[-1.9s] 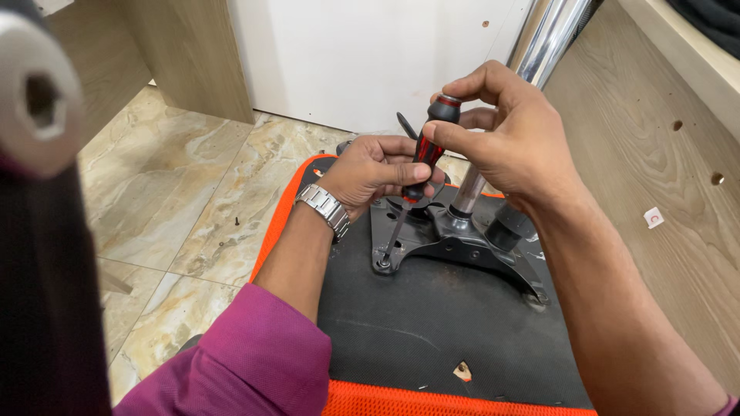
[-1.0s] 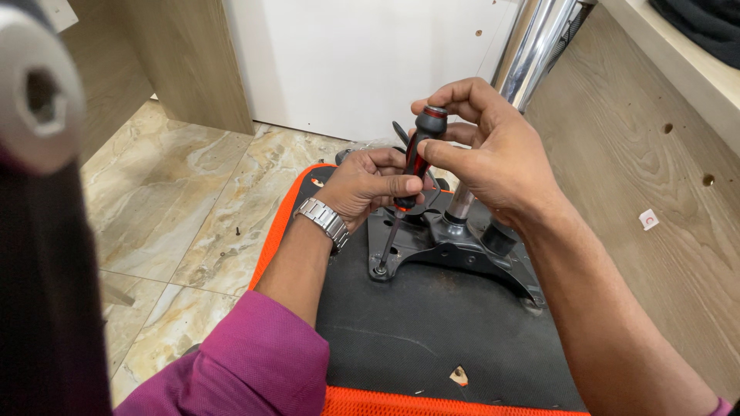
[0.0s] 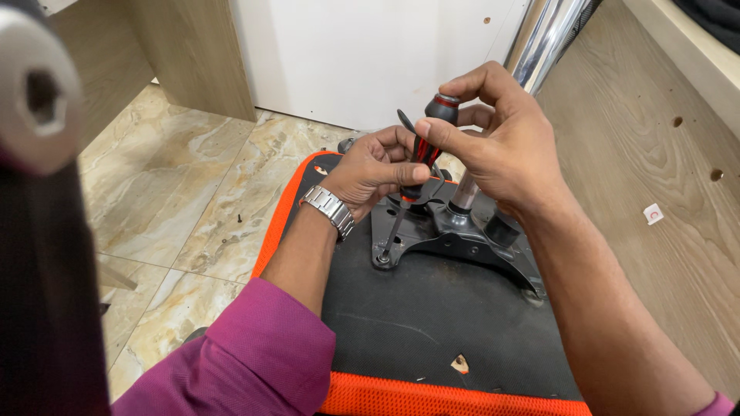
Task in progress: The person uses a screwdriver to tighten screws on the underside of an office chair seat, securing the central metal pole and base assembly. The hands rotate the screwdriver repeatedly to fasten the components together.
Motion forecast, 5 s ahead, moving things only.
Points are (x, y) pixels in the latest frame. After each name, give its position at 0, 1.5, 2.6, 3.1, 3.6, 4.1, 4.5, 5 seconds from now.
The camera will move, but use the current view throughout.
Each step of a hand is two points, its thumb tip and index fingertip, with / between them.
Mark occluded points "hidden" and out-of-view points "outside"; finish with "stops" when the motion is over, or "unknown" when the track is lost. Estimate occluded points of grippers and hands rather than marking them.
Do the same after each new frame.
left hand: (426, 171)/(418, 154) (413, 156)/(428, 157) (425, 172)/(421, 151) (414, 154)/(422, 153) (417, 164)/(416, 150) (422, 170)/(419, 153) (413, 167)/(411, 145) (416, 162)/(426, 138)
right hand: (423, 127)/(446, 96) (431, 120)/(447, 96) (414, 110)/(447, 98) (431, 105)/(450, 100) (438, 111)/(445, 101) (431, 105)/(447, 103) (432, 103)/(429, 87) (434, 99)/(450, 99)

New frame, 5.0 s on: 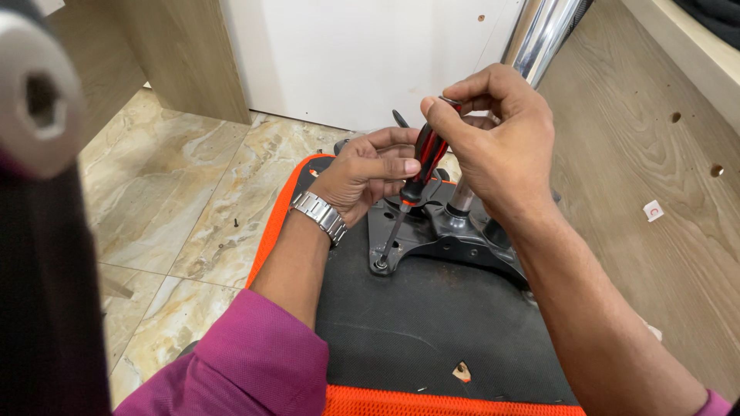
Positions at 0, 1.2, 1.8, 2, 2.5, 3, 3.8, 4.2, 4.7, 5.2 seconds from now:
left hand: (414, 164)/(424, 140) (412, 173)/(423, 158) (410, 166)/(425, 158) (418, 174)/(420, 161) (411, 173)/(417, 162) (416, 159)/(430, 150) (412, 163)/(419, 164) (419, 188)/(423, 161) (423, 191)/(401, 165) (419, 176)/(421, 167)
right hand: (432, 101)/(449, 100) (425, 105)/(444, 98) (425, 116)/(435, 102) (423, 113)/(443, 98) (429, 125)/(440, 97) (420, 125)/(447, 102) (421, 124)/(422, 80) (403, 129)/(414, 91) (405, 111)/(423, 90) (426, 123)/(438, 94)

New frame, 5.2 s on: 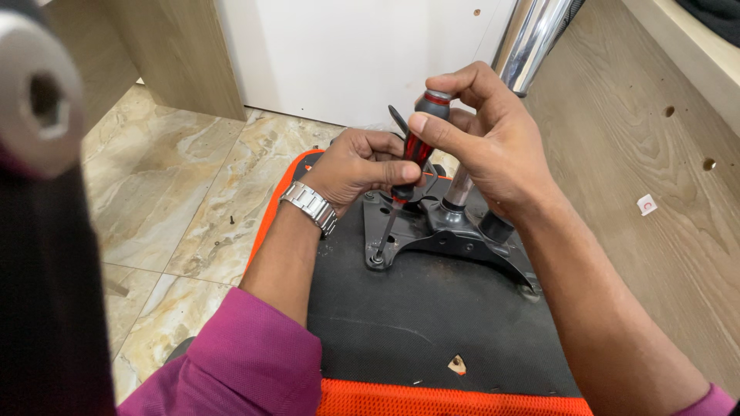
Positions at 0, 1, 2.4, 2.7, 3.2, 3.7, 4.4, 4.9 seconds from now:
left hand: (414, 172)/(417, 163) (431, 185)/(411, 152) (428, 170)/(419, 138) (410, 147)/(417, 138) (423, 163)/(400, 144) (426, 168)/(406, 141) (437, 163)/(423, 144) (413, 151)/(422, 135)
right hand: (419, 118)/(432, 88) (400, 113)/(446, 92) (421, 111)/(448, 90) (433, 114)/(445, 87) (403, 112)/(428, 89) (416, 103)/(450, 95) (420, 99)/(445, 90) (424, 103)/(425, 84)

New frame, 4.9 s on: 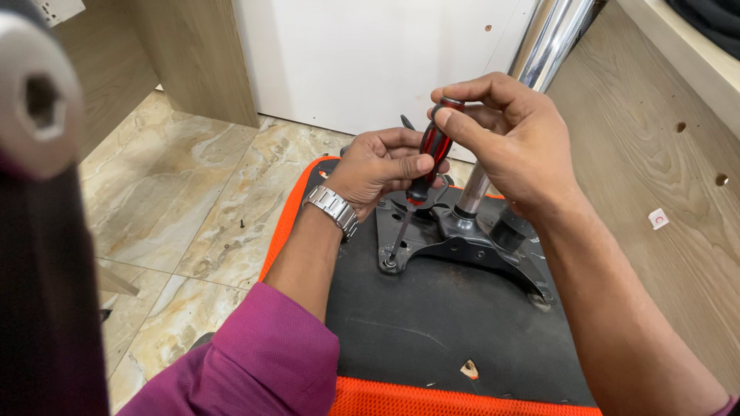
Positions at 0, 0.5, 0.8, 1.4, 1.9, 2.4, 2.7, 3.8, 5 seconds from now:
left hand: (430, 161)/(438, 145) (421, 135)/(431, 140) (440, 167)/(437, 155) (433, 167)/(433, 148) (428, 165)/(437, 150) (423, 171)/(436, 154) (420, 166)/(438, 160) (428, 180)/(427, 160) (422, 164)/(414, 131)
right hand: (444, 115)/(445, 97) (449, 114)/(456, 102) (442, 113)/(460, 104) (450, 116)/(461, 105) (438, 116)/(462, 109) (413, 126)/(450, 107) (435, 123)/(454, 107) (431, 112)/(450, 109) (437, 134)/(438, 87)

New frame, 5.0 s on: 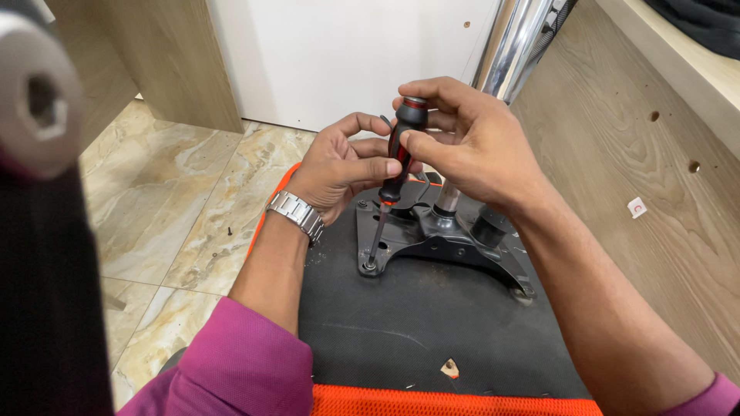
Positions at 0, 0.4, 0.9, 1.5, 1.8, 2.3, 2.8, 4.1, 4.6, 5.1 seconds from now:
left hand: (393, 167)/(383, 133) (405, 170)/(386, 148) (407, 181)/(377, 159) (407, 185)/(387, 157) (401, 182)/(407, 150) (407, 196)/(402, 159) (393, 177)/(396, 142) (399, 176)/(399, 162) (412, 185)/(403, 167) (401, 176)/(395, 168)
right hand: (402, 136)/(401, 88) (397, 143)/(412, 103) (385, 134)/(399, 89) (386, 142)/(391, 93) (378, 153)/(385, 90) (382, 131)/(395, 95) (399, 140)/(390, 93) (393, 126)/(396, 79) (380, 127)/(397, 93) (402, 145)/(398, 107)

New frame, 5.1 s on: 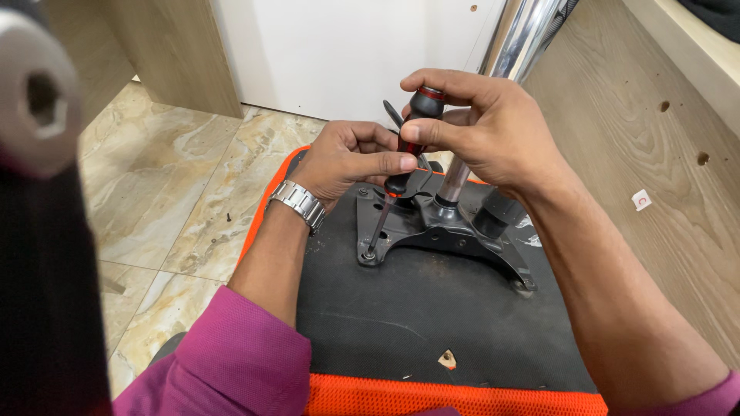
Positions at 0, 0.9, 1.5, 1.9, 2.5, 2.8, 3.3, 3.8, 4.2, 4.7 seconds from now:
red and black screwdriver: (404, 163) (397, 164) (397, 161) (394, 164) (396, 176) (395, 167) (384, 169) (383, 166) (386, 168) (392, 166)
left hand: (408, 161)/(402, 153) (406, 168)/(394, 161) (402, 166)/(388, 162) (402, 169)/(387, 156) (409, 200)/(416, 161) (408, 189)/(386, 177) (395, 199)/(409, 174) (398, 207)/(407, 171) (399, 189)/(397, 158) (392, 181)/(398, 154)
right hand: (411, 129)/(408, 88) (403, 125)/(388, 83) (399, 118)/(393, 80) (386, 112)/(379, 93) (376, 111)/(391, 117) (362, 108)/(396, 95) (376, 131)/(362, 91) (395, 134)/(370, 77) (362, 129)/(379, 92) (369, 121)/(397, 93)

